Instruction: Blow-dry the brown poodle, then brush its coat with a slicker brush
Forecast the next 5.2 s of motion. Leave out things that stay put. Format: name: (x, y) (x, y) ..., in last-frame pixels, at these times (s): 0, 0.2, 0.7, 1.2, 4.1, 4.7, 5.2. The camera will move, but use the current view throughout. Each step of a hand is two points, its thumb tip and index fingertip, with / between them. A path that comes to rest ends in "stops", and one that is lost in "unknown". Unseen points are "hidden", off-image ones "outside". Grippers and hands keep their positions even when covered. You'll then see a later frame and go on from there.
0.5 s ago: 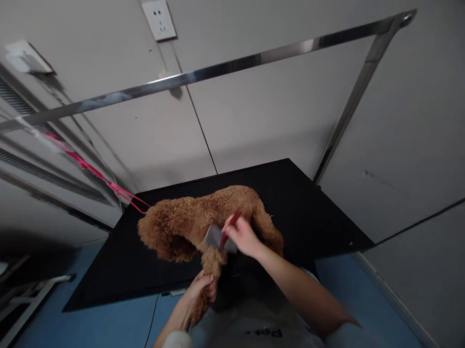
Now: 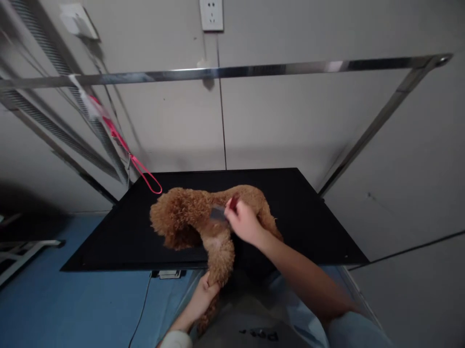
brown poodle: (211, 215) (206, 215) (204, 217) (201, 215) (205, 223) (202, 224) (198, 223)
red-handled slicker brush: (226, 210) (224, 214) (220, 247) (216, 268) (242, 249) (237, 255) (225, 274)
left hand: (222, 283)/(224, 272) (221, 282)/(223, 271) (211, 286)/(214, 273) (204, 285)/(208, 274) (212, 302)/(211, 280) (202, 307)/(208, 295) (222, 301)/(213, 279)
right hand: (223, 217)/(222, 214) (221, 220)/(219, 218) (223, 230)/(223, 228) (226, 237)/(227, 234) (244, 247)/(244, 244) (237, 252)/(237, 247) (226, 248)/(227, 244)

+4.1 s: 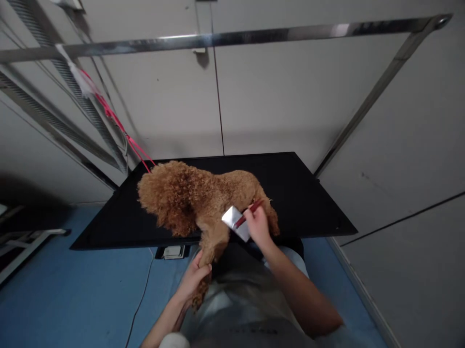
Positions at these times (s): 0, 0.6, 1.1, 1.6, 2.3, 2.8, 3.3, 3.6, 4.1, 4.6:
brown poodle: (206, 197) (202, 196) (198, 196) (193, 192) (186, 186) (180, 185) (176, 186) (174, 183) (170, 181) (173, 185)
red-handled slicker brush: (241, 219) (236, 224) (225, 239) (220, 240) (225, 189) (212, 205) (211, 233) (209, 236) (211, 219) (219, 209)
left hand: (214, 266)/(213, 249) (205, 268)/(211, 261) (223, 265)/(215, 249) unknown
right hand: (243, 218)/(242, 215) (236, 221)/(236, 218) (226, 218)/(227, 215) (225, 216)/(224, 210) (220, 191)/(219, 184) (214, 194)/(214, 192) (215, 207)/(216, 204) (213, 208)/(214, 204) (210, 210)/(211, 205) (214, 211)/(216, 208)

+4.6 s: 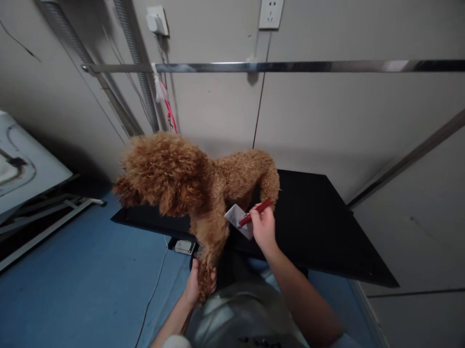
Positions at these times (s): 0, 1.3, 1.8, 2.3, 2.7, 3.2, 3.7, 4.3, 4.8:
brown poodle: (205, 186) (203, 182) (206, 183) (206, 184) (203, 186) (201, 185) (200, 181) stops
red-handled slicker brush: (246, 218) (199, 255) (212, 207) (214, 208) (204, 239) (229, 213) (218, 221) (218, 217) (193, 246)
left hand: (197, 258)/(212, 270) (200, 274)/(196, 252) (207, 272)/(202, 260) (208, 279)/(205, 268) (206, 265)/(197, 247) (204, 265)/(196, 245) (189, 279)/(197, 255) (168, 279)/(169, 285) (166, 285)/(167, 288)
right hand: (242, 219)/(243, 216) (212, 228)/(215, 224) (210, 209)/(213, 204) (211, 208)/(213, 208) (211, 226)/(214, 223) (225, 216)/(228, 211) (219, 219)/(223, 214) (218, 219)/(221, 216) (202, 227)/(205, 223)

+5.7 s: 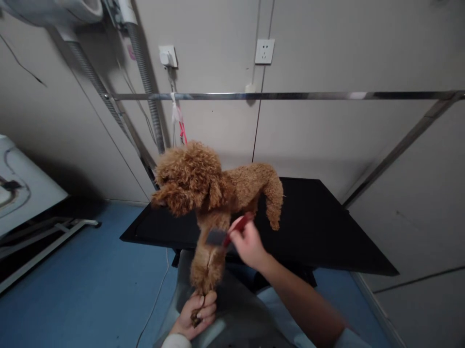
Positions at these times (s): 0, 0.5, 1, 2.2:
brown poodle: (217, 192) (214, 192) hidden (227, 190)
red-handled slicker brush: (226, 236) (248, 196) (229, 249) (237, 241)
left hand: (202, 297)/(198, 305) (201, 291)/(213, 296) unknown
right hand: (233, 225)/(235, 222) (241, 200)/(241, 198) (234, 226)/(237, 222) (240, 231)/(242, 229)

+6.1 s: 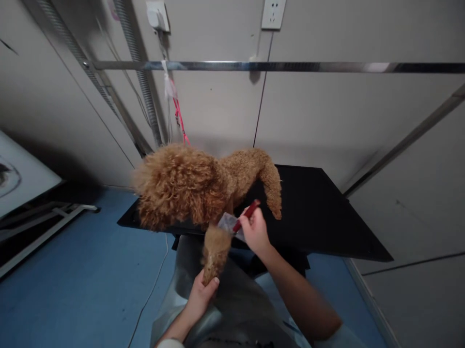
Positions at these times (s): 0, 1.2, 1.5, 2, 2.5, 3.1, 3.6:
brown poodle: (209, 189) (227, 186) (231, 186) (232, 186) (236, 187) (240, 189) (245, 193)
red-handled slicker brush: (237, 223) (249, 225) (238, 239) (249, 227) (247, 237) (252, 240) (238, 273)
left hand: (219, 276)/(216, 273) (199, 266)/(200, 284) (202, 271)/(201, 288) (204, 277)/(205, 293) unknown
right hand: (238, 223)/(241, 218) (250, 222)/(251, 221) (244, 227)/(246, 225) (246, 229)/(249, 225) (252, 234)/(254, 231) (258, 234)/(260, 232) (248, 246)/(250, 245)

